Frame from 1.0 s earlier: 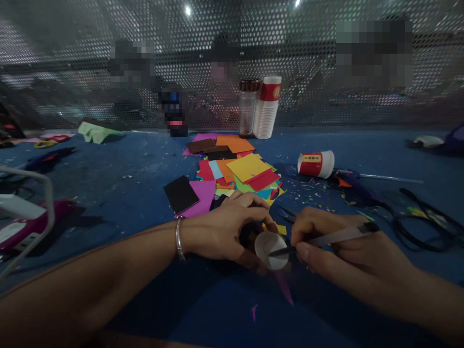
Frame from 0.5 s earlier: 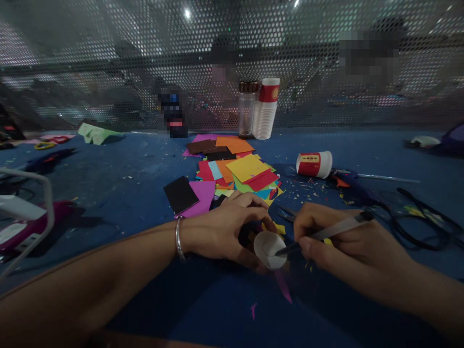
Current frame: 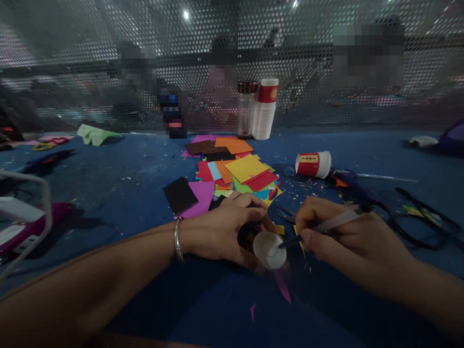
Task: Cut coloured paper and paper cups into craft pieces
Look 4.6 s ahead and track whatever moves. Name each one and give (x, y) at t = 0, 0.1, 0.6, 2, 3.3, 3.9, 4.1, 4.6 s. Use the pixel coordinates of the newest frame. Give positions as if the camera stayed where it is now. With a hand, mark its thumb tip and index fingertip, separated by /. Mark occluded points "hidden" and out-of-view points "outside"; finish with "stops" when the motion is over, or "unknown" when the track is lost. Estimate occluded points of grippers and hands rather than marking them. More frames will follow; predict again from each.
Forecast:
clear pen with black ends: (325, 227) (324, 227) (318, 227) (321, 229) (319, 248) (324, 243) (320, 242) (310, 241)
right hand: (302, 227)/(307, 246) (302, 228)/(306, 245) (297, 229)/(296, 241) (297, 232)/(297, 243) (293, 241)/(292, 255) (294, 240)/(292, 251) (295, 244)/(294, 255) (287, 243)/(286, 257)

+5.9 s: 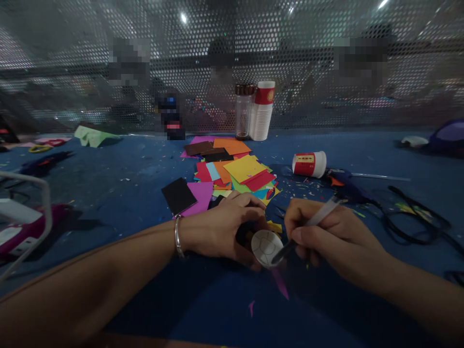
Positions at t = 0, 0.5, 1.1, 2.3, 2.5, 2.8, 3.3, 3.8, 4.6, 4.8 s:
clear pen with black ends: (309, 226) (311, 224) (311, 225) (312, 222) (314, 223) (358, 204) (318, 201) (324, 194) (318, 216) (320, 217)
round-ended paper cup craft piece: (263, 246) (263, 245) (263, 245) (263, 246) (263, 246) (264, 241) (266, 202) (266, 236) stops
left hand: (260, 276)/(267, 237) (258, 276)/(268, 238) (257, 272)/(268, 238) (258, 272)/(268, 237) (259, 273)/(269, 238) (264, 273)/(271, 232) (269, 220)/(266, 194) (268, 262)/(273, 223) (270, 264)/(274, 226) (270, 265)/(272, 227)
right hand: (292, 234)/(293, 242) (296, 227)/(301, 241) (296, 228)/(301, 242) (295, 223)/(299, 237) (297, 225)/(303, 239) (317, 194)/(306, 203) (285, 194)/(286, 191) (297, 186)/(287, 190) (296, 204)/(294, 228) (296, 204)/(296, 228)

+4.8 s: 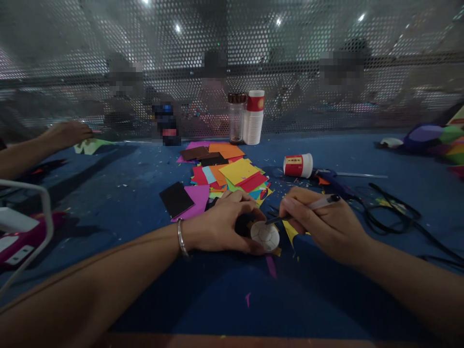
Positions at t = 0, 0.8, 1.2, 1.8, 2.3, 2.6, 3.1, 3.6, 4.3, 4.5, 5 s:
clear pen with black ends: (304, 211) (302, 213) (304, 213) (305, 214) (305, 219) (304, 219) (304, 221) stops
right hand: (284, 200)/(285, 222) (284, 203)/(286, 227) (284, 202)/(289, 226) (284, 205)/(288, 227) (283, 209)/(287, 230) (282, 208)/(286, 230) (281, 211)/(288, 233) (282, 211)/(288, 232) (282, 212)/(286, 234) stops

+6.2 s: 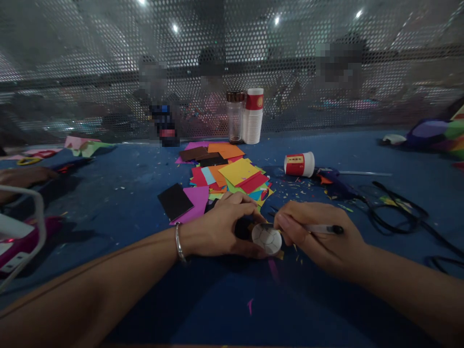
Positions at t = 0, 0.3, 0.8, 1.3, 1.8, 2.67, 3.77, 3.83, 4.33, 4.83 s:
clear pen with black ends: (305, 228) (305, 230) (306, 230) (306, 230) (306, 231) (305, 233) (294, 213) (293, 212) (279, 213) (290, 210)
right hand: (281, 218)/(287, 241) (282, 219)/(286, 242) (282, 220)/(288, 243) (283, 220)/(286, 243) (282, 220)/(290, 246) (282, 222)/(282, 243) (268, 208)/(290, 235) (267, 206)/(286, 235) (260, 199)/(270, 227) (270, 200)/(273, 225)

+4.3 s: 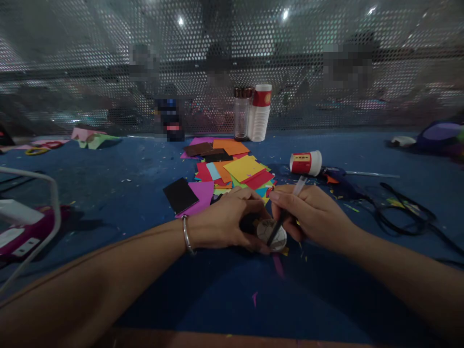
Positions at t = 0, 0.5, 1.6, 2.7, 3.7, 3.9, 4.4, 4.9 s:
clear pen with black ends: (286, 210) (298, 206) (297, 205) (311, 211) (360, 201) (365, 200) (327, 212) (316, 215)
left hand: (273, 259)/(272, 225) (273, 258)/(274, 226) (272, 260)/(273, 227) (271, 258)/(272, 226) (269, 248)/(279, 202) (264, 254)/(281, 200) (265, 251)/(273, 205) (267, 249)/(274, 205)
right hand: (267, 195)/(277, 223) (278, 196)/(280, 221) (275, 193)/(292, 220) (287, 202)/(291, 226) (326, 181)/(318, 211) (331, 181)/(322, 210) (299, 201)/(303, 227) (292, 203)/(293, 226)

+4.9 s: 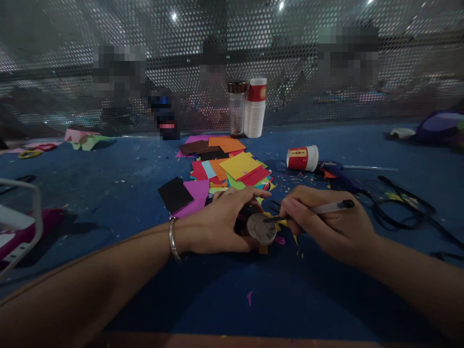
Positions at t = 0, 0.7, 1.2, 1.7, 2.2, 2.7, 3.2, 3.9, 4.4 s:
clear pen with black ends: (310, 212) (306, 215) (305, 217) (306, 219) (305, 222) (302, 222) (301, 222) (302, 225) (300, 226)
left hand: (263, 248)/(270, 202) (260, 246)/(270, 200) (260, 248)/(270, 204) (262, 249)/(269, 206) (261, 250)/(268, 206) (263, 249)/(268, 206) (262, 248)/(268, 210) stops
right hand: (286, 200)/(288, 223) (283, 205)/(288, 226) (281, 206)/(285, 228) (282, 209)/(287, 231) (281, 210)/(286, 235) (279, 210)/(285, 234) (278, 209)/(283, 233) (278, 213)/(282, 235) (277, 213)/(281, 234)

